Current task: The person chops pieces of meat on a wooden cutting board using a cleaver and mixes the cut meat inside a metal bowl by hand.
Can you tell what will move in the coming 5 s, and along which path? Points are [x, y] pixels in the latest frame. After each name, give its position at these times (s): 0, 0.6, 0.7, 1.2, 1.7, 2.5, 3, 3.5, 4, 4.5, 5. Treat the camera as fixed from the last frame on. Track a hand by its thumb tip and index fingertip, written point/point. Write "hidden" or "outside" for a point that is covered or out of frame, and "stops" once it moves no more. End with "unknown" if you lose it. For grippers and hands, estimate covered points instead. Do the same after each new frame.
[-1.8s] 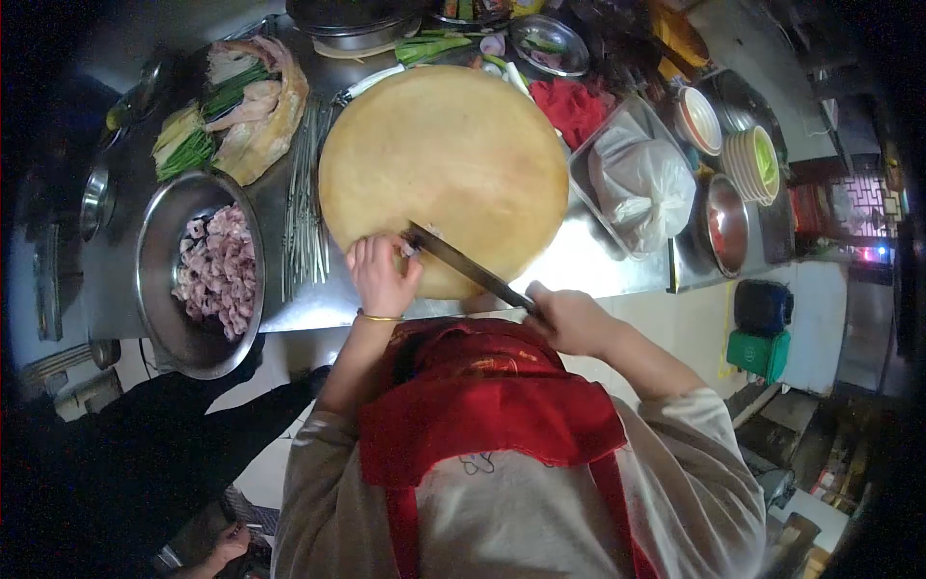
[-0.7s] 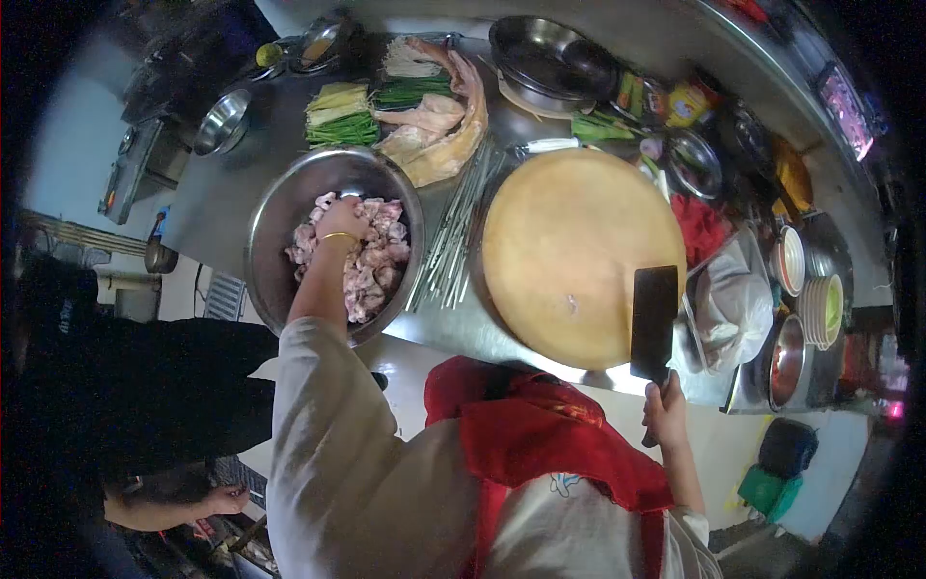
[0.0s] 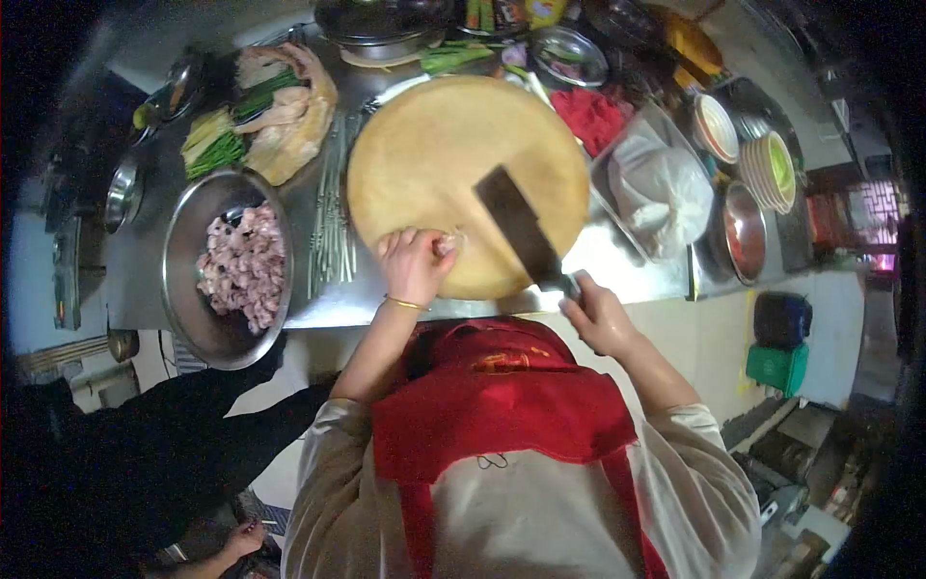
dark steel cleaver: [524, 234] [499, 259] [497, 263] [472, 236] [491, 260] [564, 243] [556, 244] [564, 249] [559, 236] [536, 232] [477, 261]
left hand: [448, 254]/[436, 237] [447, 249]/[443, 239] [448, 249]/[444, 239] [448, 246]/[446, 238] [442, 249]/[437, 238] [303, 224]/[292, 224] [275, 196]/[270, 175] [366, 186]/[363, 159] [433, 258]/[431, 238] [441, 253]/[432, 246] [436, 254]/[425, 241]
right hand: [561, 304]/[568, 285] [544, 326]/[553, 306] [546, 330]/[555, 309] [507, 299]/[522, 283] [531, 317]/[543, 302] [580, 308]/[585, 295] [573, 314]/[574, 305] [571, 311]/[582, 300] [574, 307]/[583, 292] [568, 305]/[573, 277] [538, 325]/[535, 293]

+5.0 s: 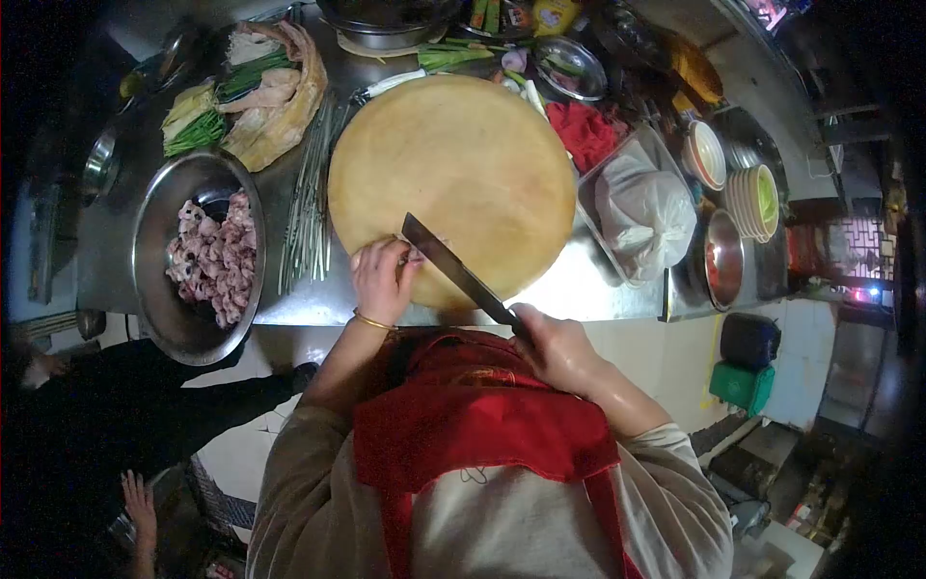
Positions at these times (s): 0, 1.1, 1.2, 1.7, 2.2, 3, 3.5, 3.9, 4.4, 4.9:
dark steel cleaver: [459, 272] [476, 285] [498, 298] [540, 256] [539, 253] [533, 243] [526, 244] [474, 264] [464, 270] [446, 254]
small pink meat piece: [414, 255] [416, 250] [418, 245] [375, 222] hidden hidden hidden hidden hidden hidden
small pink meat piece: hidden hidden hidden hidden hidden [365, 236] [411, 262] [418, 250] stops
left hand: [415, 261]/[406, 246] [418, 264]/[407, 248] [421, 261]/[407, 238] [372, 226]/[360, 212] [204, 232]/[205, 217] [370, 245]/[367, 221] [423, 262]/[415, 247] [419, 258]/[413, 247] stops
right hand: [516, 343]/[516, 310] [529, 344]/[534, 322] [553, 354]/[557, 334] [558, 315]/[559, 304] [551, 314]/[555, 302] [542, 312]/[552, 295] [541, 311]/[551, 292] [522, 335]/[527, 308] [515, 337]/[520, 313] [491, 313]/[495, 292]

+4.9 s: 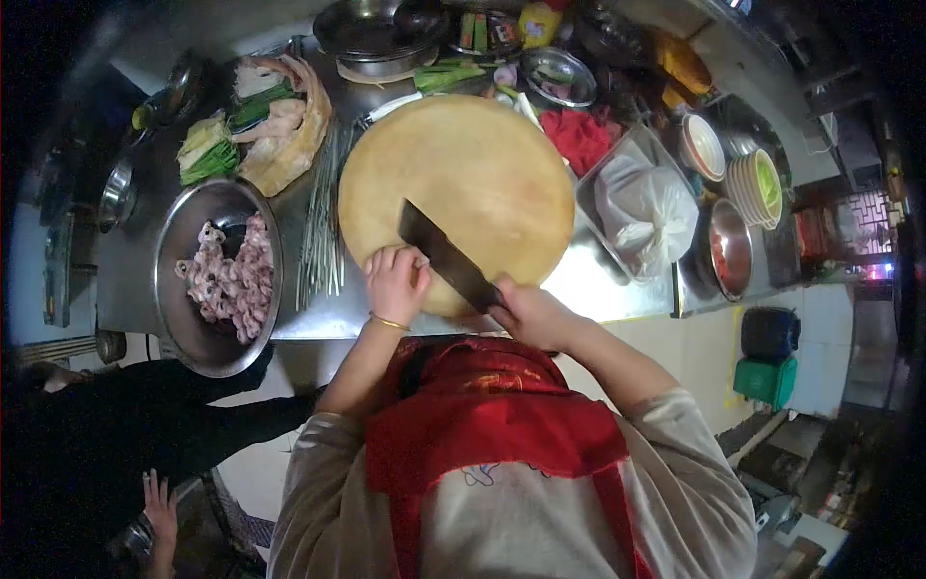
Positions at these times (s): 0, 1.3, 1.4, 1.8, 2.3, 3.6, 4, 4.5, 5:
dark steel cleaver: [450, 261] [529, 243] [528, 244] [526, 244] [479, 272] [517, 301] [742, 111] [612, 150] [492, 251]
small pink meat piece: hidden hidden hidden [405, 255] [432, 261] [435, 253] [442, 251] [401, 255] hidden
left hand: [424, 267]/[418, 255] [255, 218]/[245, 208] [236, 206]/[228, 199] [410, 257]/[405, 246] [433, 265]/[427, 255] [440, 269]/[425, 242] [455, 257]/[438, 246] [415, 258]/[403, 249] [233, 261]/[218, 247]
right hand: [496, 315]/[499, 294] [546, 315]/[559, 300] [542, 318]/[558, 306] [545, 318]/[557, 304] [524, 333]/[532, 315] [563, 355]/[567, 337] [729, 180]/[724, 169] [615, 246]/[624, 220] [535, 318]/[534, 295]

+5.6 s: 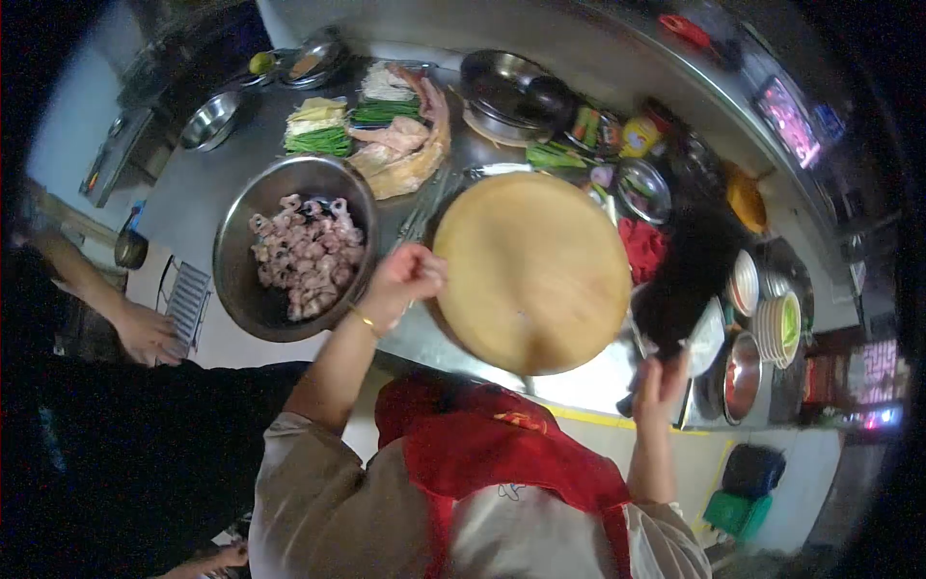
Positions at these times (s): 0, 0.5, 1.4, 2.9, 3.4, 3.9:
dark steel cleaver: [677, 297] [545, 336] [499, 305] [599, 338] [597, 330] [582, 332]
small pink meat piece: [433, 271] [491, 319] [487, 321] hidden hidden hidden
small pink meat piece: hidden hidden hidden [335, 203] [506, 320] [500, 320]
left hand: [429, 271]/[428, 258] [489, 328]/[490, 313] [488, 324]/[486, 313] [340, 208]/[339, 199] [501, 321]/[511, 309] [495, 328]/[501, 313]
right hand: [648, 363]/[666, 343] [572, 407]/[578, 385] [527, 366]/[536, 351] [602, 394]/[609, 385] [598, 393]/[609, 381] [590, 402]/[600, 387]

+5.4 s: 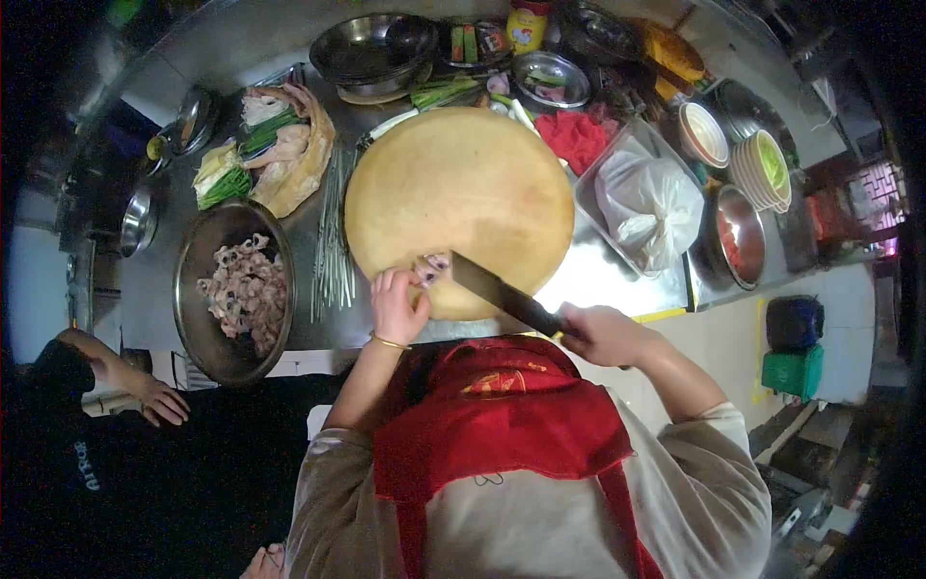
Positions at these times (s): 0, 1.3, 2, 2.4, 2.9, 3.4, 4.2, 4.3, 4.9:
dark steel cleaver: [503, 297] [548, 255] [517, 249] [479, 283] [457, 272] [442, 267] [542, 260] [542, 258] [534, 252]
left hand: [425, 288]/[415, 274] [278, 263]/[268, 257] [447, 270]/[434, 257] [435, 281]/[428, 272] [435, 278]/[429, 272] [432, 280]/[428, 273] [284, 236]/[263, 222] [257, 252]/[233, 230] [325, 250]/[314, 237]
right hand: [563, 339]/[563, 322] [571, 315]/[576, 305] [557, 318]/[565, 301] [534, 341]/[532, 311] [507, 327]/[509, 302] [489, 320]/[493, 301] [566, 319]/[568, 306] [565, 316]/[568, 306] [556, 317]/[564, 300]

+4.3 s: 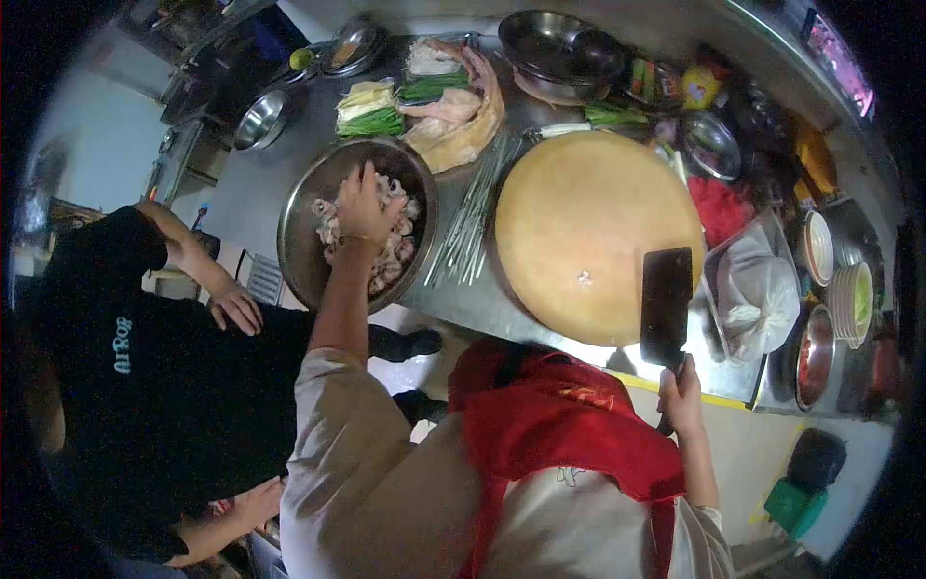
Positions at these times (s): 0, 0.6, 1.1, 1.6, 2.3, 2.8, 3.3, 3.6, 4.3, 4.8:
dark steel cleaver: [666, 313] [659, 303] [614, 317] [611, 328] [588, 292] [666, 332] [668, 324] [666, 316] [665, 307] [628, 318]
small pink meat piece: hidden [462, 217] [569, 295] [576, 298] [576, 298] [592, 278] hidden hidden hidden hidden
small pink meat piece: hidden hidden hidden hidden hidden hidden hidden hidden [517, 258] [576, 287]
left hand: [400, 198]/[383, 167] [476, 224]/[469, 208] [568, 304]/[569, 287] [573, 302]/[573, 294] [571, 302]/[570, 294] [593, 299]/[592, 272] [468, 202]/[453, 183] [404, 221]/[402, 203] [513, 259]/[522, 246] [570, 297]/[571, 287]
right hand: [665, 372]/[669, 364] [655, 370]/[667, 357] [633, 388]/[644, 370] [637, 400]/[647, 380] [620, 361]/[629, 347] [673, 403]/[678, 395] [669, 384]/[675, 370] [668, 376]/[673, 369] [663, 377]/[674, 366] [645, 392]/[655, 374]

